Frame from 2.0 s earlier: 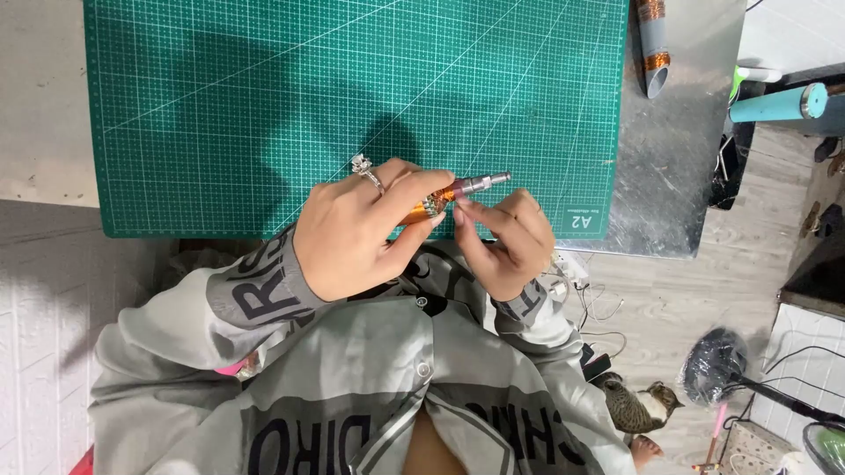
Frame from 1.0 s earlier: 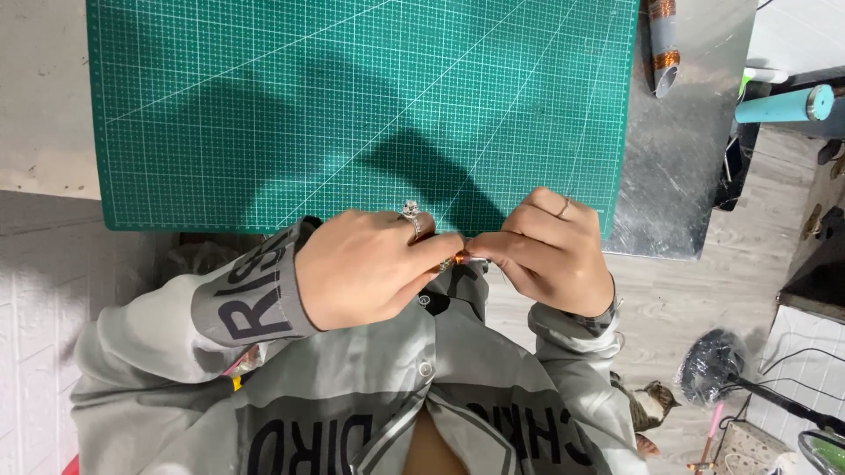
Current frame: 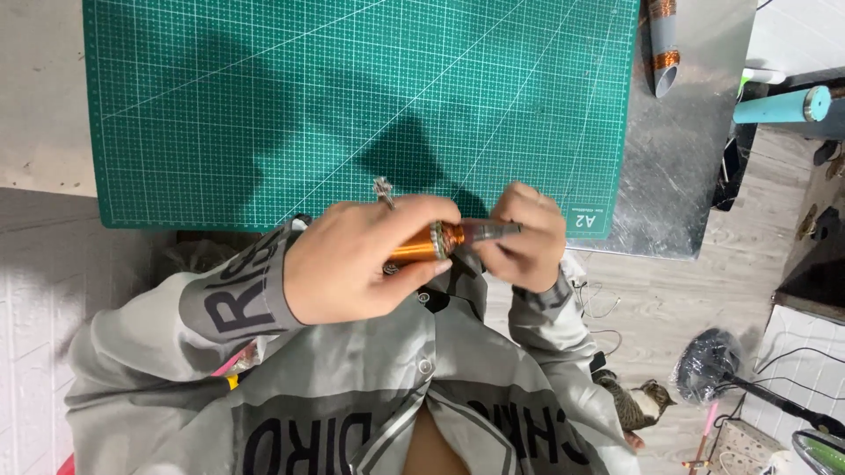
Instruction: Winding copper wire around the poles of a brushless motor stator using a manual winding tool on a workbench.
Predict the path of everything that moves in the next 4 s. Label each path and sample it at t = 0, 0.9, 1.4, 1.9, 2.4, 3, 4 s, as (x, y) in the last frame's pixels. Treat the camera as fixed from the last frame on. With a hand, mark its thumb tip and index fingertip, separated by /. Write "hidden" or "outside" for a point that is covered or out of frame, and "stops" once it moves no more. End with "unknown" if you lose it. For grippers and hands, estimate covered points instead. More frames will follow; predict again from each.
copper-wound motor armature with steel shaft: (428, 243) (422, 229) (415, 212) (417, 222) (432, 268) (440, 275) (439, 238)
left hand: (435, 265)/(463, 220) (438, 249)/(452, 210) (435, 242)/(441, 207) (421, 241)/(439, 221) (434, 288)/(447, 244) (435, 284)/(444, 250) (428, 244)/(451, 211)
right hand: (472, 233)/(473, 237) (468, 258)/(467, 256) (489, 276)/(470, 274) (482, 273)/(488, 294) (470, 238)/(491, 249) (471, 224)/(469, 225) (484, 242)/(465, 251)

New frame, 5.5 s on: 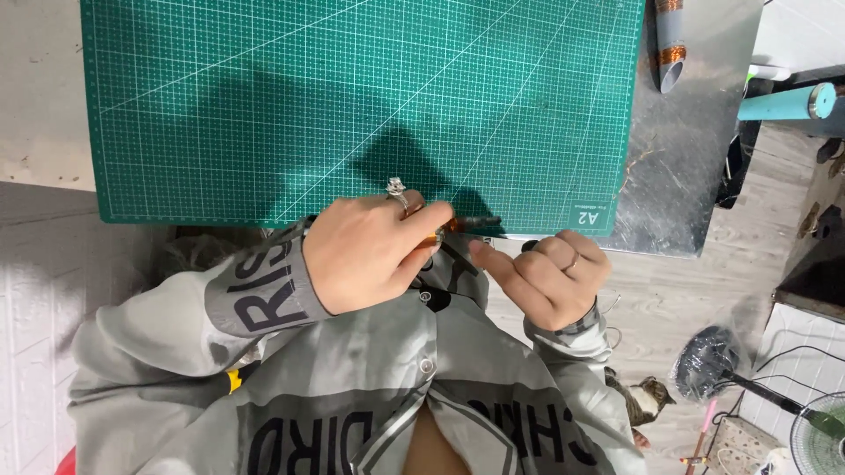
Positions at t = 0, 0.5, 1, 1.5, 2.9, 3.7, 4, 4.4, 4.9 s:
copper-wound motor armature with steel shaft: (434, 235) (437, 267) (433, 253) (441, 238) (446, 274) (450, 253) (448, 251) (441, 250) (444, 240)
left hand: (426, 242)/(450, 218) (427, 270)/(446, 240) (434, 266)/(459, 234) (431, 246)/(457, 227) (439, 279)/(467, 254) (442, 260)/(476, 229) (445, 262)/(475, 230) (444, 264)/(468, 232) (436, 251)/(463, 219)
right hand: (475, 233)/(488, 256) (472, 216)/(467, 221) (465, 232)/(462, 239) (481, 244)/(471, 252) (475, 242)/(478, 246) (477, 238)/(478, 242) (471, 250)/(466, 250) (482, 240)/(481, 258) (485, 248)/(478, 258)

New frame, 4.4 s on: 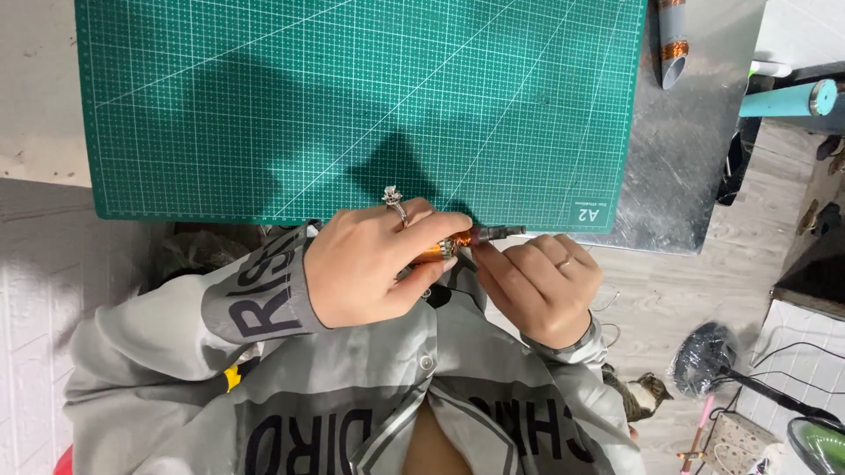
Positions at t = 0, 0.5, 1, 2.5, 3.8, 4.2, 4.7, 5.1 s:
copper-wound motor armature with steel shaft: (441, 248) (444, 237) (445, 269) (451, 284) (390, 231) (316, 188) (179, 133) (184, 127)
thin copper wire strand: hidden hidden hidden hidden (506, 180) (507, 160) (383, 82) (387, 76)
left hand: (444, 262)/(468, 229) (435, 249)/(464, 217) (436, 277)/(466, 252) (454, 298)/(485, 266) (414, 262)/(426, 228) (328, 210)/(333, 180) (163, 135)/(173, 92) (164, 120)/(181, 72)
right hand: (482, 238)/(481, 256) (485, 245)/(478, 256) (473, 243)/(488, 248) (480, 256)/(489, 254) (551, 193)/(489, 185) (558, 153)/(547, 166) (662, 93)/(644, 114) (665, 90)/(658, 104)

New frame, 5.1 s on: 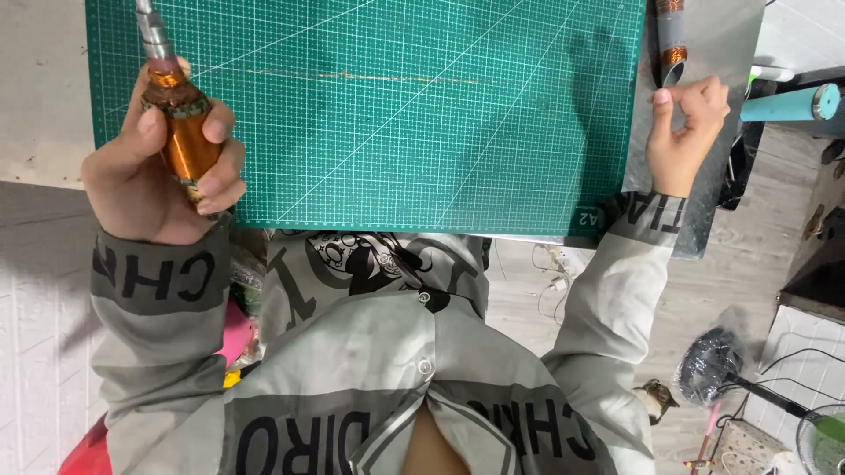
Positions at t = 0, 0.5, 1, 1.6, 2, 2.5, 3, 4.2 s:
copper-wound motor armature with steel shaft: (184, 127) (211, 139) (385, 100) (383, 26) (372, 13) (419, 69) (398, 36) (386, 14)
thin copper wire strand: (383, 78) (359, 87) hidden hidden hidden hidden hidden hidden
left hand: (163, 120)/(181, 73) (192, 149)/(213, 95) (406, 91)/(409, 71) (398, 11)/outside outside (439, 88)/(437, 47) (419, 55)/(410, 11) (405, 19)/outside
right hand: (660, 92)/(654, 106) (672, 79)/(668, 101) (564, 89)/(603, 32) (575, 14)/outside (673, 22)/(671, 17) (481, 61)/(467, 25) (519, 19)/(512, 21) (764, 4)/outside

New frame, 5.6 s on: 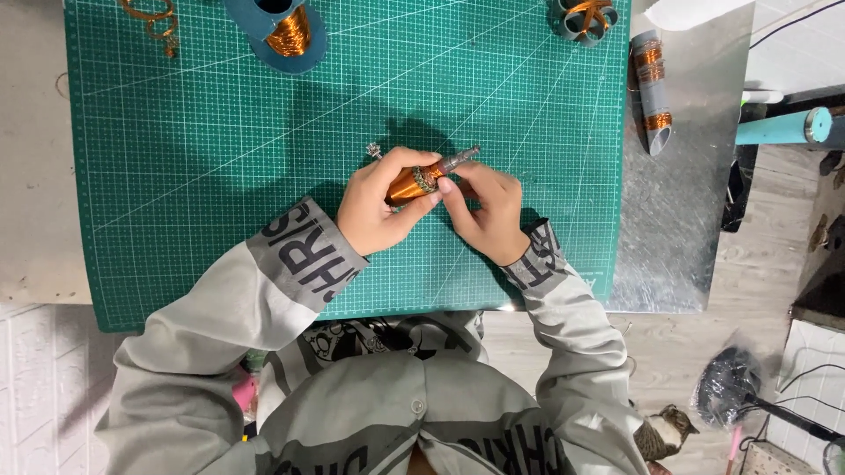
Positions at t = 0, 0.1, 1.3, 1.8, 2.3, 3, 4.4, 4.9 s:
copper-wound motor armature with steel shaft: (416, 182) (416, 182) (420, 208) (425, 244) (429, 248) (425, 202) (428, 239) (429, 251)
left hand: (437, 192)/(436, 157) (437, 192)/(437, 157) (435, 215)/(447, 206) (433, 259)/(451, 249) (434, 267)/(454, 246) (435, 224)/(453, 180) (440, 254)/(453, 233) (437, 269)/(464, 245)
right hand: (443, 177)/(437, 168) (443, 177)/(437, 168) (457, 190)/(466, 204) (452, 222)/(461, 227) (457, 225)/(463, 232) (460, 197)/(464, 200) (449, 219)/(462, 222) (449, 235)/(462, 233)

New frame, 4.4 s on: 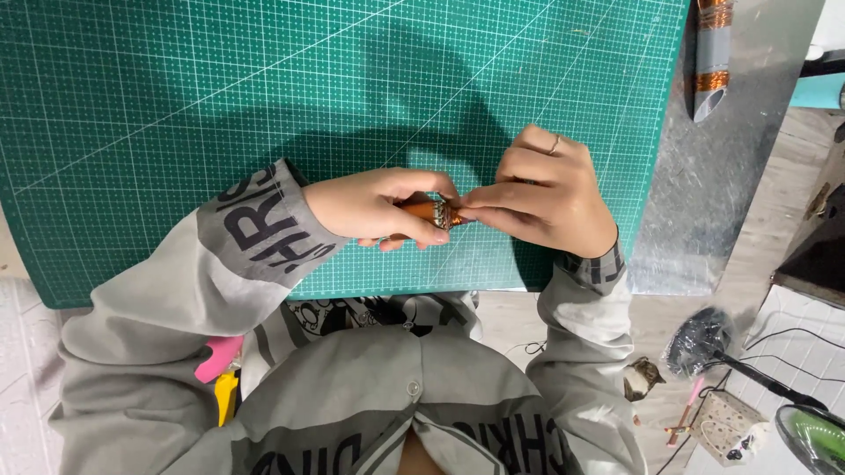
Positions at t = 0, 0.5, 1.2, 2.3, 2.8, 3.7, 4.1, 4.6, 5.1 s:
copper-wound motor armature with steel shaft: (428, 215) (429, 231) (427, 181) (424, 174) (426, 222) (428, 225) (426, 200) (414, 153) (410, 150)
left hand: (442, 235)/(457, 208) (438, 255)/(470, 225) (452, 210)/(457, 179) (446, 197)/(452, 170) (448, 247)/(454, 232) (443, 252)/(461, 236) (448, 217)/(463, 201) (440, 173)/(441, 128) (442, 174)/(438, 138)
right hand: (457, 201)/(472, 204) (454, 218)/(471, 217) (462, 165)/(467, 160) (459, 170)/(470, 187) (452, 203)/(448, 217) (471, 193)/(468, 193) (469, 167)/(471, 179) (461, 161)/(462, 153) (462, 178)/(457, 173)

